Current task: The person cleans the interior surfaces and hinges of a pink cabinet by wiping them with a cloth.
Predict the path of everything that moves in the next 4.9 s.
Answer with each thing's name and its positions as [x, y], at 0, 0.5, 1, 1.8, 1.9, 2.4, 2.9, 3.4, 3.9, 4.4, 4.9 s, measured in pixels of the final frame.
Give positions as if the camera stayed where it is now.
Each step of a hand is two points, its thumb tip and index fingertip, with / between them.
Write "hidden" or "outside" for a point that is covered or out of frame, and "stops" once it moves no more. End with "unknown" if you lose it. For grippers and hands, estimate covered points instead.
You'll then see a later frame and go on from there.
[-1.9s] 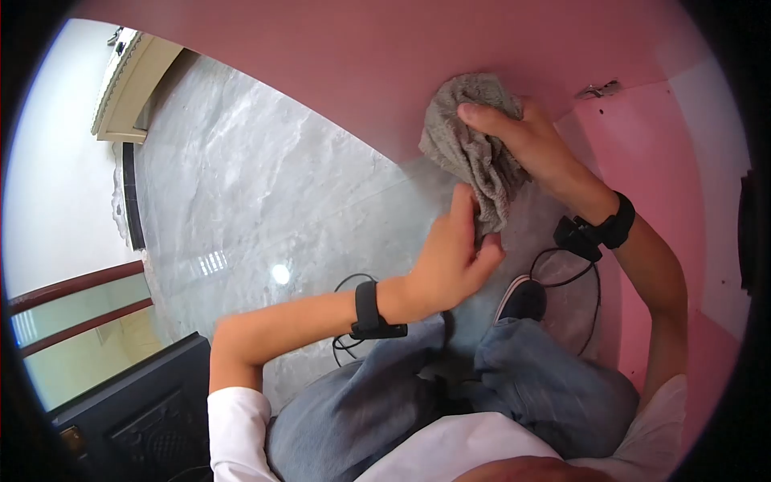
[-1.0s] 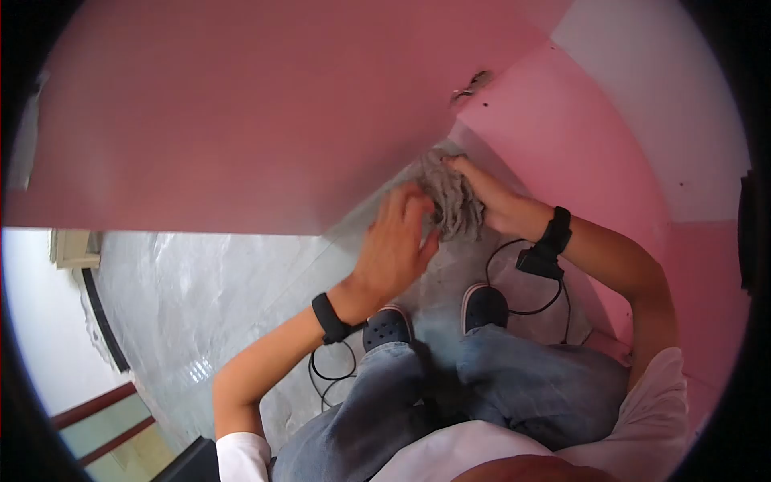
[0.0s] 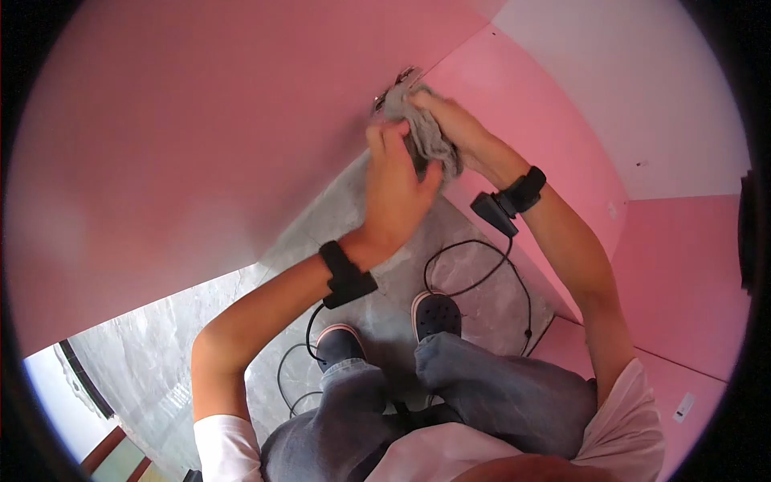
grey cleaning cloth: [420, 128] [418, 100] [393, 135] [403, 143] [410, 137] [421, 109] [433, 114] [397, 143] [211, 289] [251, 256] [423, 115]
left hand: [436, 161]/[409, 121] [432, 146]/[410, 97] [414, 184]/[399, 134] [420, 204]/[411, 150] [428, 205]/[421, 154] [448, 188]/[453, 143] [407, 173]/[395, 136] [377, 171]/[369, 164] [241, 318]/[235, 294] [277, 287]/[272, 270] [403, 151]/[393, 141]
right hand: [410, 92]/[400, 109] [417, 70]/[405, 82] [401, 98]/[381, 110] [418, 111]/[394, 117] [423, 105]/[395, 112] [441, 78]/[409, 72] [453, 74]/[420, 76] [413, 76]/[379, 85] [171, 265]/[175, 278] [219, 220]/[222, 235] [436, 65]/[412, 74]

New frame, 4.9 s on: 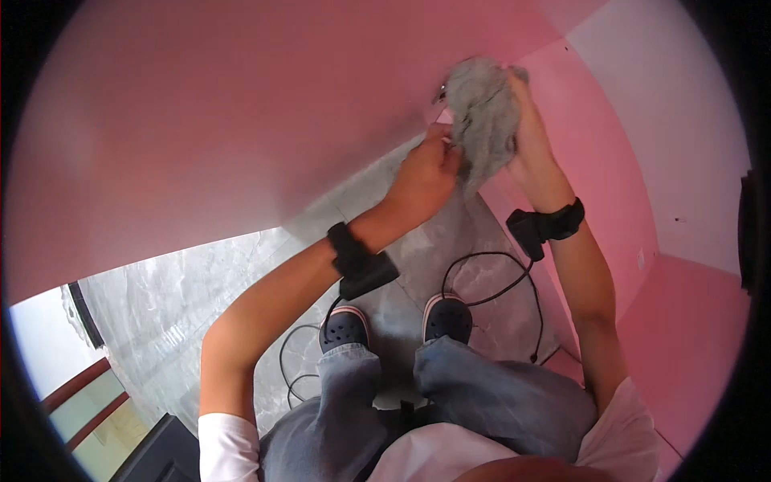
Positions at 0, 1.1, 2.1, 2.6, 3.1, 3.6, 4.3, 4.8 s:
grey cleaning cloth: [483, 118] [272, 215] [324, 180] [497, 112] [416, 155] [298, 208] [282, 273] [458, 257]
left hand: [454, 150]/[446, 138] [261, 281]/[271, 255] [331, 221]/[332, 240] [471, 112]/[466, 122] [374, 173]/[388, 175] [262, 260]/[278, 241] [264, 271]/[295, 254] [461, 297]/[457, 254]
right hand: [508, 69]/[480, 72] [258, 139]/[256, 156] [310, 119]/[307, 138] [533, 59]/[504, 59] [449, 91]/[421, 97] [310, 128]/[293, 147] [289, 328]/[316, 298] [492, 235]/[448, 227]

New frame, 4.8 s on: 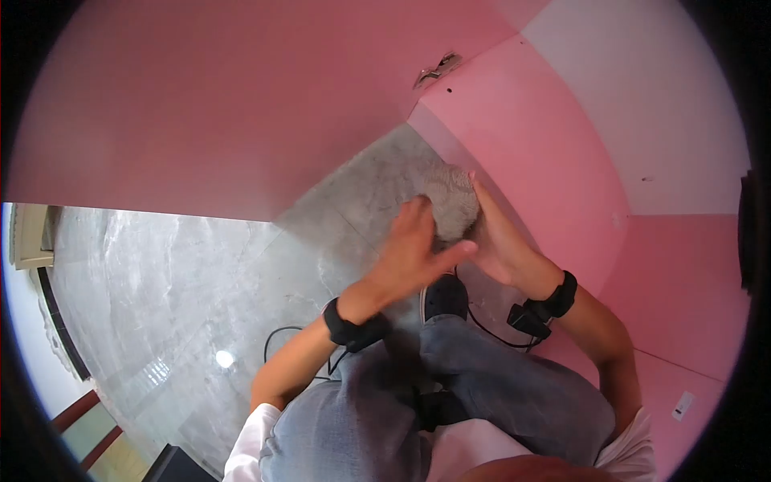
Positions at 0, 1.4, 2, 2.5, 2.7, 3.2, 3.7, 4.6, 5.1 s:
grey cleaning cloth: [449, 200] [441, 142] [417, 142] [409, 139] [393, 136] [267, 215] [395, 161] [226, 262] [266, 238]
left hand: [459, 230]/[448, 201] [439, 159]/[430, 164] [418, 151]/[414, 138] [416, 157]/[408, 142] [391, 158]/[388, 145] [265, 252]/[287, 224] [384, 142]/[399, 139] [207, 281]/[217, 248] [230, 255]/[259, 222]
right hand: [473, 174]/[436, 182] [437, 141]/[451, 118] [421, 133]/[433, 109] [415, 127]/[428, 103] [396, 123]/[408, 97] [292, 243]/[269, 213] [427, 173]/[430, 142] [266, 288]/[221, 269] [312, 272]/[292, 235]

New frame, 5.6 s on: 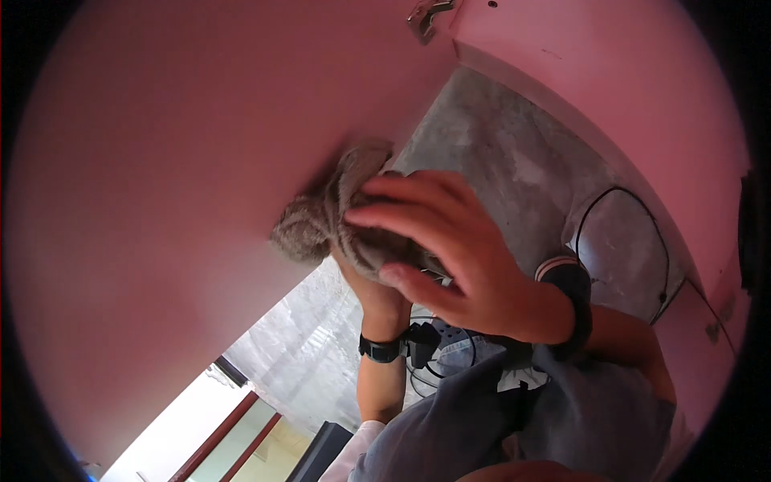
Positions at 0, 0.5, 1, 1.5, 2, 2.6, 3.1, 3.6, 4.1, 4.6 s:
grey cleaning cloth: [346, 214] [453, 292] [372, 337] [325, 360] [334, 377] [338, 349] [409, 299] [411, 311] [370, 341] [324, 378]
left hand: [363, 214]/[357, 182] [440, 273]/[468, 239] [346, 327]/[367, 303] [313, 362]/[321, 344] [327, 380]/[325, 366] [330, 345]/[330, 332] [400, 293]/[407, 280] [390, 297]/[410, 278] [356, 335]/[360, 322] [314, 379]/[315, 365]
right hand: [393, 264]/[363, 211] [464, 332]/[489, 299] [381, 353]/[372, 341] [347, 369]/[326, 370] [359, 383]/[335, 383] [371, 369]/[346, 356] [429, 331]/[430, 299] [423, 334]/[417, 308] [388, 358]/[367, 345] [344, 377]/[318, 375]

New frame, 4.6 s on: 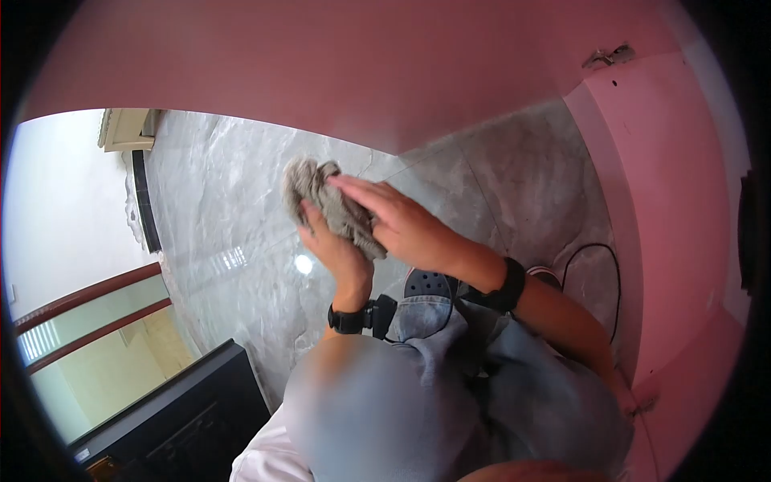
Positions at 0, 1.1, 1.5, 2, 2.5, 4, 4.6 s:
grey cleaning cloth: [330, 205] [338, 145] [351, 97] [491, 41] [568, 44] [377, 173] [534, 100]
left hand: [304, 200]/[315, 182] [330, 141]/[332, 129] [342, 85]/[349, 82] [489, 29]/[485, 29] [566, 28]/[567, 36] [370, 156]/[380, 152] [546, 90]/[534, 67]
right hand: [379, 215]/[335, 176] [371, 168]/[362, 125] [386, 120]/[384, 83] [529, 50]/[528, 41] [588, 60]/[590, 50] [380, 146]/[402, 104] [540, 62]/[558, 60]

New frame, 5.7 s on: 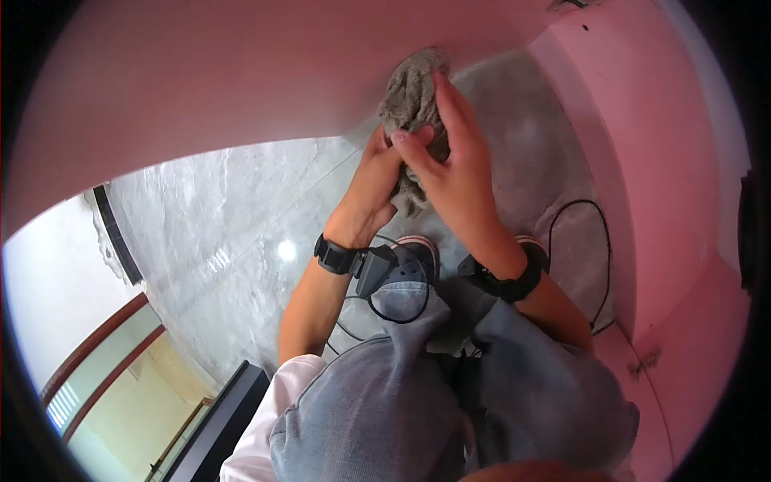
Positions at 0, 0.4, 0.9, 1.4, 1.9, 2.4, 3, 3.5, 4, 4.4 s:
grey cleaning cloth: [414, 114] [314, 183] [367, 212] [502, 242] [519, 158] [543, 83] [534, 91] [549, 82] [519, 91] [531, 80]
left hand: [420, 126]/[423, 108] [330, 189]/[339, 172] [371, 225]/[373, 183] [502, 267]/[510, 225] [513, 144]/[504, 98] [538, 84]/[531, 74] [526, 81]/[532, 85] [546, 109]/[532, 86] [508, 109]/[501, 98] [506, 94]/[508, 77]
right hand: [403, 130]/[440, 72] [312, 205]/[309, 148] [408, 206]/[405, 158] [536, 174]/[493, 185] [560, 120]/[513, 132] [546, 45]/[531, 59] [541, 47]/[521, 61] [554, 71]/[571, 58] [526, 79]/[534, 62] [532, 65]/[533, 53]

